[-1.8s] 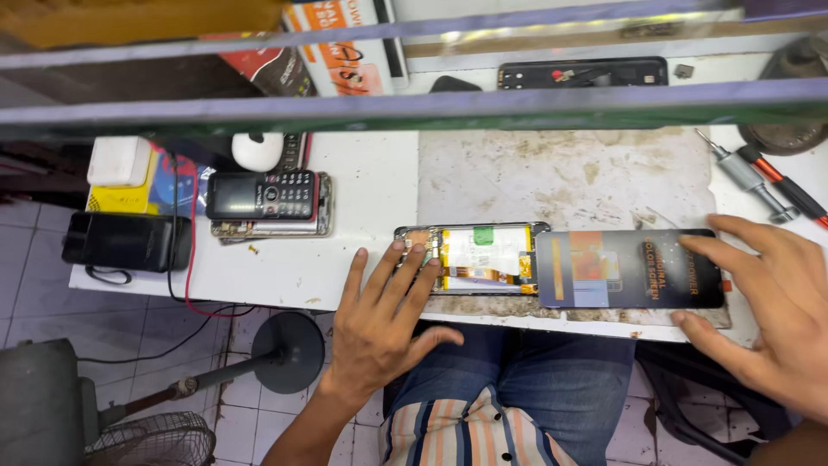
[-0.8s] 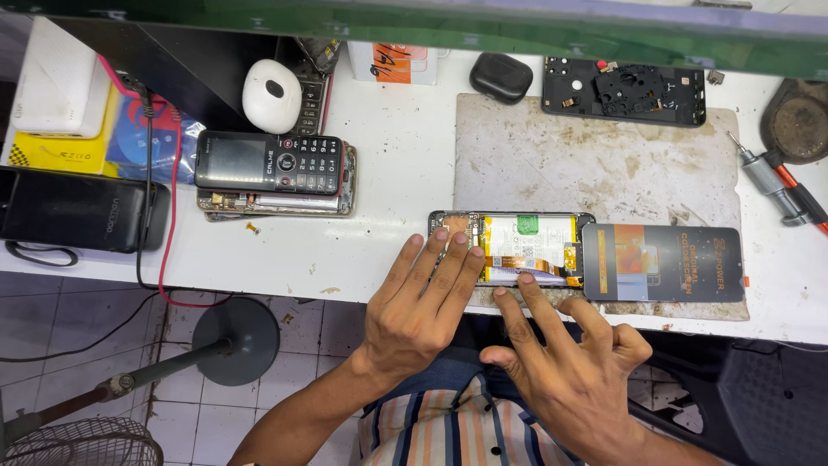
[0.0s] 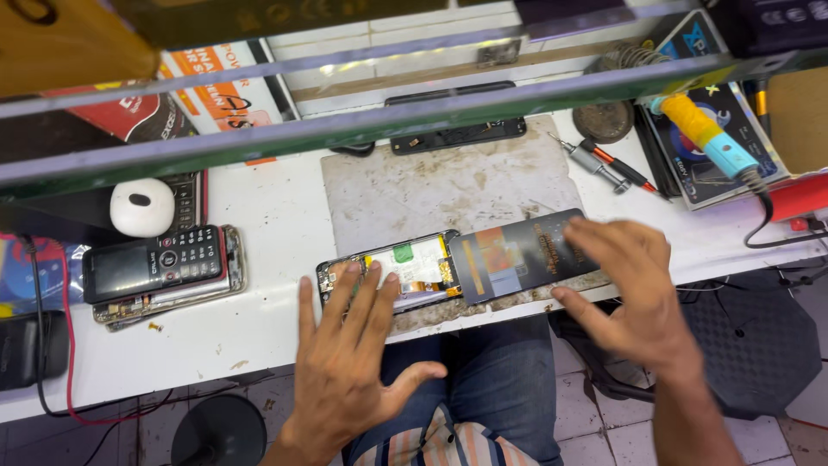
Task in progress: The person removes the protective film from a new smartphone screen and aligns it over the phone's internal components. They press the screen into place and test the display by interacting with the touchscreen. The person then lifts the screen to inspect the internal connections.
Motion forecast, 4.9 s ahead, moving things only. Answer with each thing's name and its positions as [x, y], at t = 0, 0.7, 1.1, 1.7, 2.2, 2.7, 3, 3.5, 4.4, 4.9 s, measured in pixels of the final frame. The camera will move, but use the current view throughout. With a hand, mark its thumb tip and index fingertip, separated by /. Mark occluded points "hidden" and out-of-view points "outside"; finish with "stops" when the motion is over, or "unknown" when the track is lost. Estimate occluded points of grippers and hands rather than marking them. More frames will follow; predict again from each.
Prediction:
black replacement screen with Z Power film: [524, 256] [528, 252] [528, 250] [517, 255] [501, 249] stops
left hand: [444, 373]/[391, 277] [489, 301]/[480, 216] [484, 299]/[480, 222] [475, 324]/[445, 225] [348, 308]/[353, 275] [350, 309]/[346, 277] [347, 321]/[343, 283] [334, 324]/[346, 281] stops
right hand: [554, 296]/[570, 235] [573, 272]/[580, 208] [481, 343]/[478, 276] [532, 344]/[540, 299] [386, 378]/[395, 312] [389, 369]/[405, 314] [382, 371]/[393, 316] [373, 368]/[384, 313] [382, 356]/[386, 309] [378, 360]/[384, 311]

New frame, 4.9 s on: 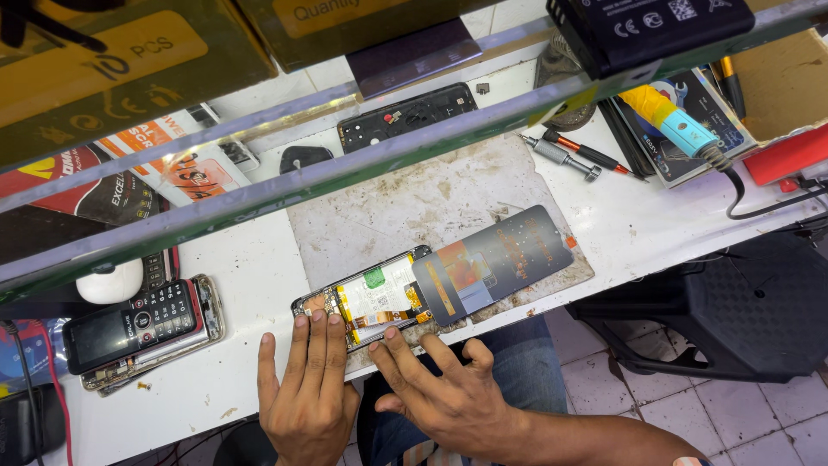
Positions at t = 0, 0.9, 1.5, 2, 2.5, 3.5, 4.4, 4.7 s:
black replacement screen with Z Power film: [493, 264] [493, 264] [493, 264] [503, 251] [508, 251] [504, 260] stops
left hand: [325, 368]/[334, 319] [323, 366]/[335, 316] [326, 360]/[331, 319] [493, 342]/[416, 246] [483, 309]/[446, 237] [476, 319]/[440, 243] [479, 321]/[443, 246] [478, 321]/[435, 245]
right hand: [378, 404]/[378, 349] [379, 400]/[376, 348] [525, 316]/[547, 246] [558, 301]/[574, 253] [545, 322]/[557, 270] [545, 329]/[555, 279] [490, 333]/[499, 273] [487, 343]/[489, 286]

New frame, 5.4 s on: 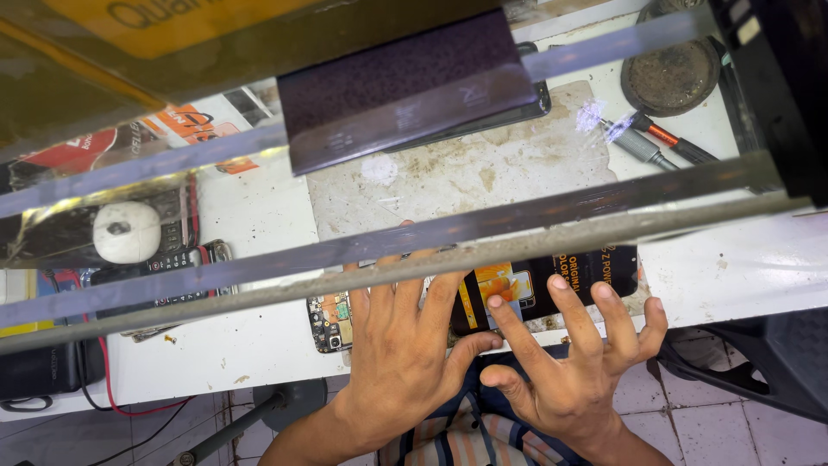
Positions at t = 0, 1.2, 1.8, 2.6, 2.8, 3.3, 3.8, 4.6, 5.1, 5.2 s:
black replacement screen with Z Power film: [543, 285] [512, 296] [457, 267] [445, 265] [437, 263] [443, 263] [444, 261] [446, 256] [453, 252] [449, 245]
left hand: [496, 346]/[468, 257] [472, 345]/[424, 276] [447, 334]/[370, 279] [422, 328]/[360, 285] [414, 324]/[357, 281] [414, 324]/[360, 282] [431, 334]/[357, 283] [438, 341]/[361, 278] [445, 367]/[365, 278] [440, 357]/[362, 266]
right hand: [483, 379]/[494, 311] [614, 256]/[599, 199] [397, 338]/[494, 262] [389, 315]/[472, 255] [368, 320]/[466, 259] [377, 311]/[457, 266] [421, 322]/[464, 264] [434, 331]/[458, 258] [484, 300]/[469, 246] [482, 297]/[469, 239]

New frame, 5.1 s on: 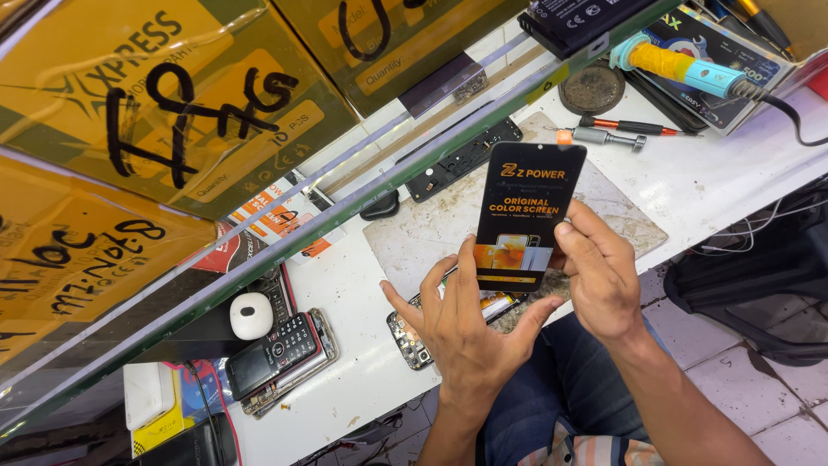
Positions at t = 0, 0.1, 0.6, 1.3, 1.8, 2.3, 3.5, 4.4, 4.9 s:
black replacement screen with Z Power film: [524, 217] [518, 213] [510, 212] [509, 212] [510, 209] [552, 196] [545, 229] [460, 284] [442, 250]
left hand: [558, 305]/[465, 243] [549, 301]/[459, 238] [533, 293]/[453, 238] [529, 293]/[454, 240] [537, 289]/[454, 237] [554, 292]/[473, 224] [526, 391]/[426, 301] [459, 292]/[435, 217] [456, 272]/[427, 213]
right hand: [568, 228]/[537, 198] [566, 224]/[535, 190] [499, 256]/[521, 179] [489, 251]/[516, 189] [524, 257]/[527, 181] [605, 181]/[579, 170] [591, 238]/[580, 208] [517, 364]/[508, 347] [486, 248]/[453, 239]

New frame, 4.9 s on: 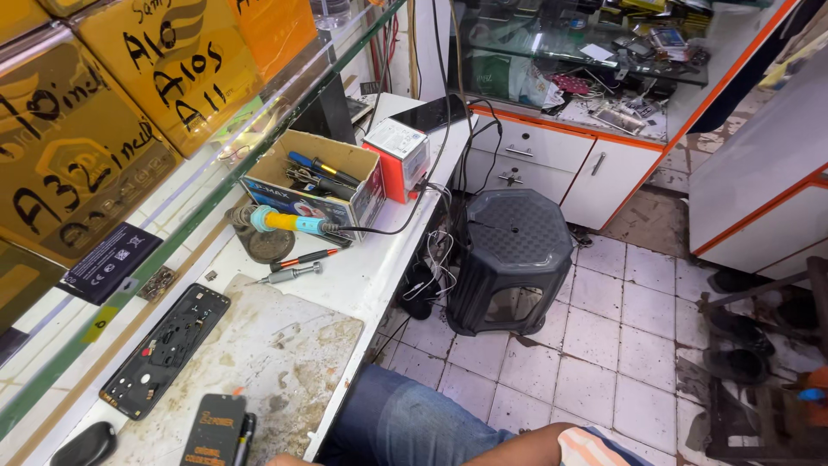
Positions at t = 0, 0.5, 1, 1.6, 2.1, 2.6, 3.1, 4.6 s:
black replacement screen with Z Power film: [213, 440] [222, 419] [213, 409] outside outside outside outside outside
left hand: [250, 449]/[184, 412] [282, 454]/[175, 428] outside/[187, 386] outside/[215, 421] outside/[223, 445] outside/[233, 451] outside/[235, 462] outside
right hand: [248, 411]/[213, 424] [252, 379]/[204, 401] [215, 344]/[185, 374] [259, 430]/[228, 403] outside outside outside outside/[292, 443]

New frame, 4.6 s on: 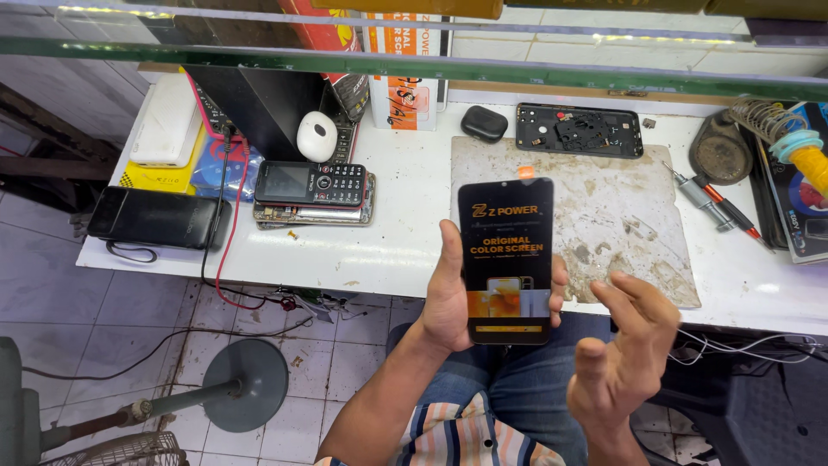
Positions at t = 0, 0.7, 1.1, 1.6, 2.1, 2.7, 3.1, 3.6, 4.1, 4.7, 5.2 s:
black replacement screen with Z Power film: [507, 260] [497, 266] [497, 266] [498, 267] [492, 252] [492, 240] [491, 241] [492, 240] stops
left hand: [440, 223]/[545, 244] [428, 232]/[542, 243] [429, 233]/[541, 241] [430, 237]/[539, 243] [430, 216]/[535, 227] [433, 208]/[529, 217] [432, 210]/[529, 217] [433, 209]/[531, 215] [437, 205]/[534, 211] stops
right hand: [590, 342]/[594, 286] [517, 351]/[530, 319] [498, 374]/[505, 332] [493, 379]/[499, 328] [498, 365]/[505, 321] [485, 332]/[494, 294] [490, 314]/[503, 274] [491, 318]/[508, 276] [545, 340]/[546, 300] [511, 308]/[524, 281] [476, 326]/[486, 289]

